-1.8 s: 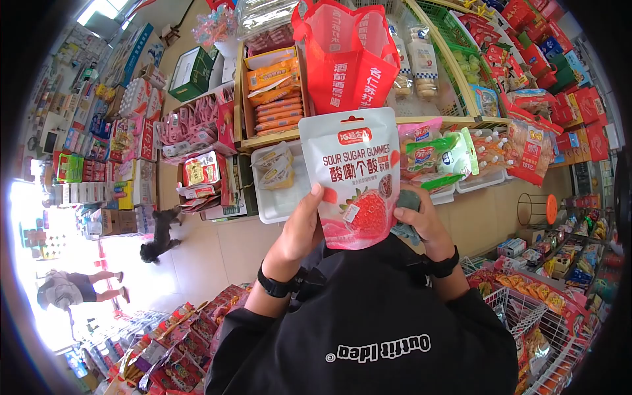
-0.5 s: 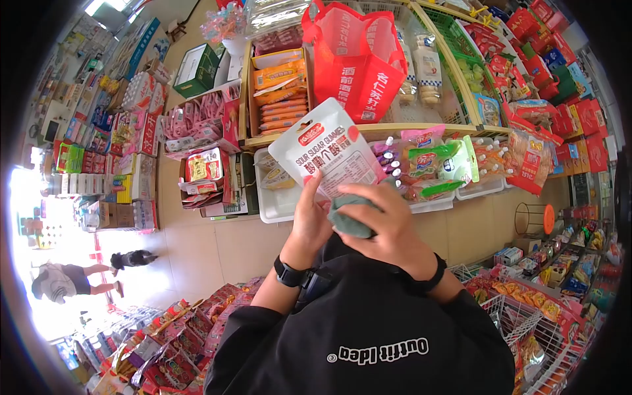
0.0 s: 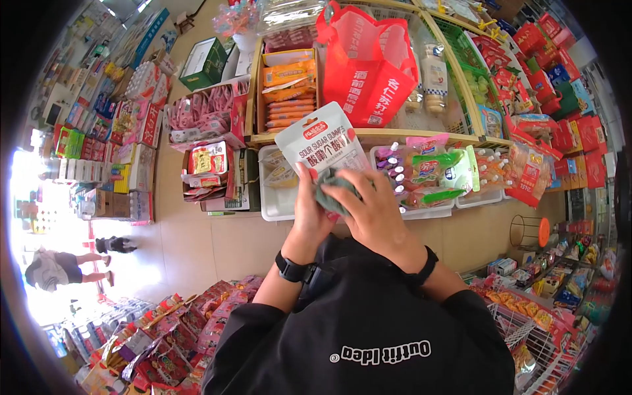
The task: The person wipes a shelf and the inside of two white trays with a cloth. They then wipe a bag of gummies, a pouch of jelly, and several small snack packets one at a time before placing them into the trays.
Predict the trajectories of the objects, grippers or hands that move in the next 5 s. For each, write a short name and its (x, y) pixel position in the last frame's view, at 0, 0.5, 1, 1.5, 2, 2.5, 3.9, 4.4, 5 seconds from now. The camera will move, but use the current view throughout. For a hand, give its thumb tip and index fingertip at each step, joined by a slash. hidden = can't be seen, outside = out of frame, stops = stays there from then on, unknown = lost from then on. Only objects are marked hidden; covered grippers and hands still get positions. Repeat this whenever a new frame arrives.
gray-green cloth: (337, 194) (326, 174) (365, 213) (349, 197) (362, 163) (433, 204) (397, 158) (418, 170) (410, 212)
strawberry sour gummies bag: (325, 153) (309, 158) (337, 189) (338, 189) (331, 176) hidden hidden hidden hidden
strawberry sour gummies bag: hidden hidden (330, 160) (330, 160) (330, 160) (343, 153) (360, 190) (360, 189) (371, 202)
left hand: (297, 161)/(335, 150) (292, 167)/(317, 154) (344, 223)/(337, 187) (320, 218)/(319, 190) (314, 177)/(314, 160) (331, 135)/(332, 131) (365, 200)/(360, 166) (368, 201)/(366, 174) (368, 214)/(361, 156)
right hand: (344, 202)/(332, 182) (334, 187)/(323, 170) (349, 196)/(345, 197) (344, 202)/(347, 191) (356, 167)/(356, 151) (438, 189)/(442, 175) (393, 169)/(392, 144) (414, 180)/(413, 155) (389, 216)/(393, 196)

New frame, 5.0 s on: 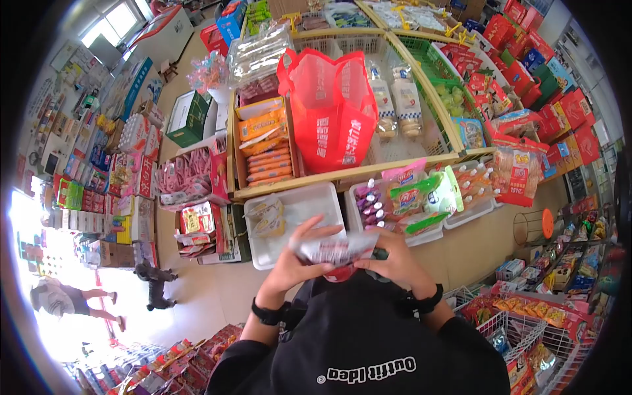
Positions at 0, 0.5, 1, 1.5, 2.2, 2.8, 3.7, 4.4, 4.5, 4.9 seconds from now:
gray-green cloth: (378, 256) (361, 256) (394, 271) (395, 271) (401, 263) (445, 237) (457, 250) (379, 279) (370, 276) (344, 267)
strawberry sour gummies bag: (338, 252) (316, 250) (315, 205) (311, 210) (313, 206) stops
left hand: (333, 265)/(321, 212) (282, 244)/(299, 231) (303, 204)/(310, 199) (305, 223)/(307, 220) (312, 222)/(309, 208) (479, 364)/(474, 364) (518, 369)/(513, 364) (310, 242)/(319, 235) (287, 237)/(291, 224) (268, 226)/(264, 218)
right hand: (358, 262)/(359, 243) (353, 261)/(354, 244) (384, 270)/(391, 255) (385, 270)/(394, 255) (392, 265)/(397, 250) (438, 229)/(443, 216) (449, 243)/(453, 229) (371, 283)/(363, 270) (362, 280)/(354, 267) (332, 266)/(330, 254)

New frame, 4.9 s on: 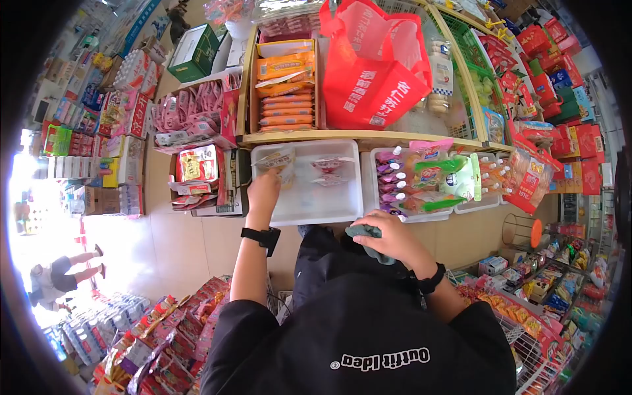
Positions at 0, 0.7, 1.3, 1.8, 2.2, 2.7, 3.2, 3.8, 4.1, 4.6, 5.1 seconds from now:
gray-green cloth: (369, 240) (336, 219) (338, 213) (346, 230) (368, 243) (371, 243) (372, 245) (371, 241) (366, 238) stops
yellow gummies bag: (279, 175) (280, 177) (281, 179) (295, 194) (319, 192) (284, 181) (284, 181) (283, 182) (281, 187) (287, 179) (286, 181)
left hand: (280, 180)/(276, 170) (278, 179)/(277, 175) (279, 181)/(280, 176) (289, 197)/(298, 191) (313, 191)/(323, 188) (286, 169)/(278, 157) (272, 150)/(279, 147) (276, 185)/(280, 182) (270, 187)/(279, 182) (276, 179)/(283, 175) (288, 181)/(287, 165)
right hand: (356, 238)/(355, 223) (320, 207)/(327, 194) (323, 196)/(327, 183) (331, 224)/(332, 213) (356, 237)/(356, 226) (360, 237)/(360, 226) (360, 239)/(361, 228) (359, 235)/(361, 224) (356, 232)/(357, 221) stops

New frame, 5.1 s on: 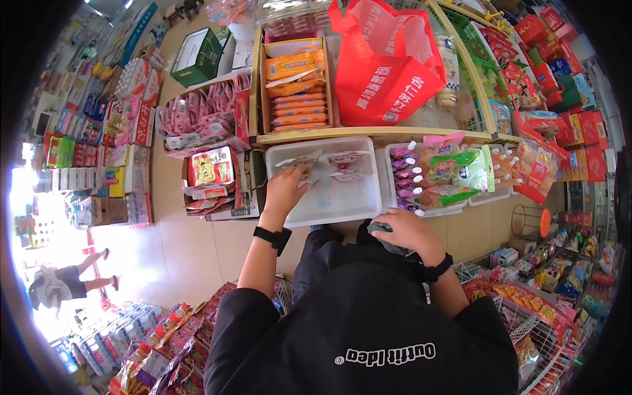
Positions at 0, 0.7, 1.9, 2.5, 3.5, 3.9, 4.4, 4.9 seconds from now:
gray-green cloth: (386, 236) (387, 240) (366, 203) (322, 221) (342, 198) (361, 185) (370, 181) (363, 184)
strawberry sour gummies bag: (347, 175) (347, 175) (348, 175) (290, 209) (266, 211) stops
yellow gummies bag: (304, 181) (309, 180) (302, 178) (289, 180) stops
left hand: (306, 180)/(304, 164) (303, 179)/(305, 175) (291, 180)/(293, 174) (363, 321)/(351, 323) (354, 374)/(334, 372) (353, 382)/(330, 380) (361, 388)/(328, 388) outside/(364, 394)
right hand: (376, 231)/(376, 221) (378, 235)/(378, 225) (358, 190)/(361, 174) (306, 208)/(310, 201) (322, 185)/(321, 150) (349, 168)/(346, 143) (364, 159)/(363, 137) (362, 170)/(353, 164)

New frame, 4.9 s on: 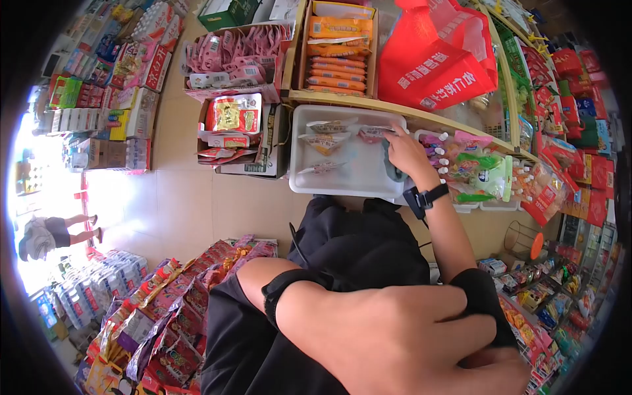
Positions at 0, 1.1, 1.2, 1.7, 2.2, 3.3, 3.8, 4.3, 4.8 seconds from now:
gray-green cloth: (392, 163) (386, 196) (375, 196) (342, 185) (381, 195) (417, 216) (411, 219) (416, 221) (408, 217)
strawberry sour gummies bag: (320, 168) (326, 177) (328, 175) (316, 175) (337, 175) (337, 175) (337, 175) (337, 175) (327, 173)
strawberry sour gummies bag: (374, 133) (357, 162) (344, 163) (317, 156) (337, 160) (337, 160) (337, 160) (337, 160) (320, 157)
yellow gummies bag: (324, 143) (324, 143) (324, 143) (324, 143) (330, 140) (333, 143) stops
left hand: (481, 391)/(471, 382) (306, 180)/(316, 175) (307, 182)/(317, 178) (308, 180)/(317, 176) (313, 138)/(327, 129) (323, 136)/(329, 134) (335, 144)/(340, 141) (345, 162)/(337, 155) (324, 176)/(330, 173)
right hand: (394, 149)/(385, 140) (389, 173)/(374, 163) (371, 174)/(357, 167) (340, 165)/(326, 159) (380, 174)/(362, 168) (422, 198)/(413, 189) (417, 202)/(408, 193) (417, 202)/(409, 193) (409, 196)/(400, 190)

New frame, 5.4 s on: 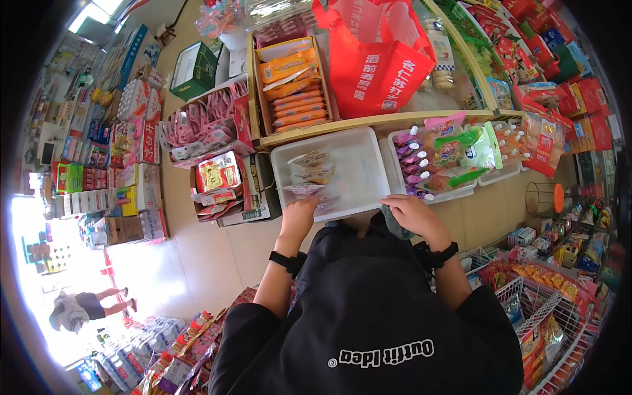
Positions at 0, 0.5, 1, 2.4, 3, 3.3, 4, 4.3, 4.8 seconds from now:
gray-green cloth: (394, 222) (405, 221) (374, 164) (396, 211) (355, 176) (366, 193) (384, 193) (380, 178) (403, 197)
strawberry sour gummies bag: (321, 201) (336, 189) (311, 204) stops
left hand: (311, 204)/(315, 201) (324, 192)/(333, 187) (325, 214)/(321, 205) (346, 214)/(336, 210) (339, 215)/(335, 209) (337, 211)/(333, 209) (336, 211)/(334, 207) stops
right hand: (393, 203)/(383, 199) (403, 202)/(394, 196) (373, 167)/(376, 140) (395, 212)/(383, 205) (360, 173)/(352, 167) (365, 189)/(363, 186) (387, 191)/(380, 182) (369, 187)/(366, 187) (397, 191)/(393, 189)

